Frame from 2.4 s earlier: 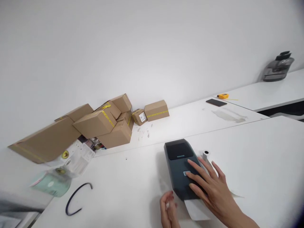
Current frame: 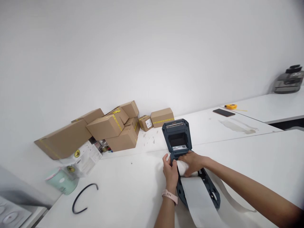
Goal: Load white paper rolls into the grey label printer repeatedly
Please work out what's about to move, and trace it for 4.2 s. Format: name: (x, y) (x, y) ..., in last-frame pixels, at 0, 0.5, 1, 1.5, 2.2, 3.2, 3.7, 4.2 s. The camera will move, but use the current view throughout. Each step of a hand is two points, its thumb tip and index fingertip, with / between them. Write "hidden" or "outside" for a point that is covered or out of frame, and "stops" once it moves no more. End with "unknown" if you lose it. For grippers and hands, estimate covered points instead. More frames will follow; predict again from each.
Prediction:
large wide white label roll: (186, 167) (189, 169) (208, 163) (225, 157) (199, 149) stops
small narrow white paper roll: (213, 163) (213, 163) (213, 163) (213, 163) (213, 163) (196, 164) (190, 168) (187, 168)
left hand: (175, 160)/(168, 154) (174, 159)/(167, 155) (175, 159)/(168, 155) (175, 159)/(168, 155) (175, 158)/(168, 155) (175, 159)/(168, 155) (178, 161)/(173, 155) (176, 170)/(175, 159)
right hand: (186, 177)/(180, 164) (192, 178)/(181, 166) unknown

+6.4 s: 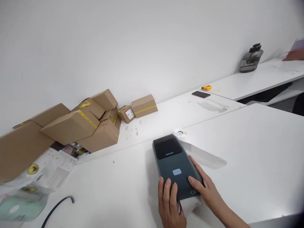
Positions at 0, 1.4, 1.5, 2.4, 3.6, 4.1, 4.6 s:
grey label printer: (177, 170) (177, 174) (177, 174) (175, 172) (172, 162) (174, 162) (174, 160)
small narrow white paper roll: hidden hidden hidden (174, 166) (172, 159) hidden hidden
right hand: (189, 173)/(189, 157) (204, 178)/(194, 165) (187, 188)/(177, 175) (178, 136)/(174, 122) (175, 162)/(168, 161) unknown

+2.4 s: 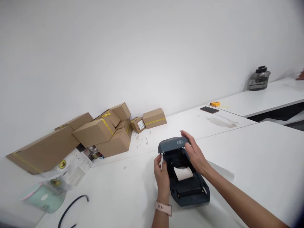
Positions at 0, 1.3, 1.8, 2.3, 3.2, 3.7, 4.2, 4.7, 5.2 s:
grey label printer: (182, 171) (180, 167) (182, 167) (181, 166) (182, 165) (176, 166) (175, 166) (177, 163) (178, 163)
large wide white label roll: (189, 146) (189, 146) (189, 146) (189, 146) (196, 145) (179, 162) (179, 167) stops
small narrow white paper roll: (182, 172) (181, 167) hidden hidden hidden (211, 163) stops
left hand: (163, 159)/(161, 155) (167, 160)/(160, 145) (167, 160)/(161, 147) (167, 159)/(162, 147) (166, 159)/(161, 148) (166, 160)/(170, 156) (165, 160)/(169, 156) (166, 160)/(170, 156) (166, 165)/(165, 159)
right hand: (185, 142)/(182, 131) (183, 170)/(177, 169) unknown

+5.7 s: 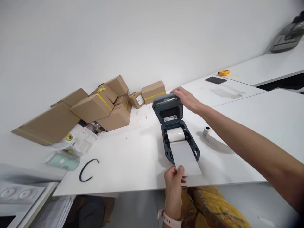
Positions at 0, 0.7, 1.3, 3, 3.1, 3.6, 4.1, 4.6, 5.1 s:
grey label printer: (175, 133) (177, 140) (178, 140) (176, 140) (176, 140) (177, 141) (176, 135) (174, 133) (175, 133)
left hand: (182, 164)/(181, 176) (165, 154)/(158, 148) (170, 149)/(165, 145) (165, 167)/(174, 173) (161, 161)/(165, 161) (163, 152)/(161, 145) (149, 127)/(148, 121) (164, 128)/(161, 125) (163, 129)/(157, 120)
right hand: (175, 92)/(171, 95) (190, 144)/(193, 132) (191, 146)/(192, 136) (182, 149)/(178, 144) (180, 147)/(177, 145) (201, 146)/(194, 136) (187, 117)/(182, 105) (173, 88)/(173, 84) (174, 142)/(166, 132)

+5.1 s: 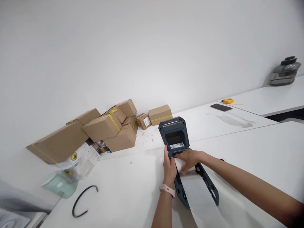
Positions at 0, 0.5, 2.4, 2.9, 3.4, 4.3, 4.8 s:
grey label printer: (185, 163) (182, 163) (186, 165) (185, 166) (185, 166) (187, 164) (189, 172)
large wide white label roll: (184, 165) (187, 167) (201, 150) stops
small narrow white paper roll: (222, 160) hidden (185, 169) (187, 164) (185, 163) (186, 171) hidden
left hand: (172, 157)/(166, 146) (172, 157)/(165, 146) (173, 157)/(166, 147) (177, 157)/(167, 148) (184, 178)/(182, 163) (200, 214)/(207, 217) (201, 218)/(207, 218)
right hand: (185, 175)/(175, 160) (189, 174)/(179, 165) (186, 173)/(184, 172) (179, 164)/(177, 160) (179, 161)/(176, 156) (171, 125)/(167, 122) (195, 167)/(189, 164)

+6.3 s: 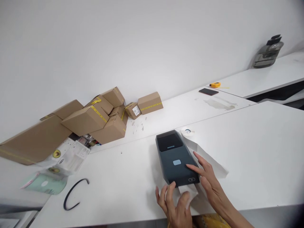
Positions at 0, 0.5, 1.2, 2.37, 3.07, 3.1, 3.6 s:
grey label printer: (176, 160) (176, 160) (175, 158) (172, 151) stops
small narrow white paper roll: hidden hidden hidden hidden (210, 142) (208, 142) (200, 143)
left hand: (181, 194)/(187, 193) (188, 195)/(168, 184) (159, 186)/(144, 162) (160, 147)/(153, 139) stops
right hand: (200, 177)/(188, 166) (184, 171)/(177, 163) (192, 158)/(184, 141) unknown

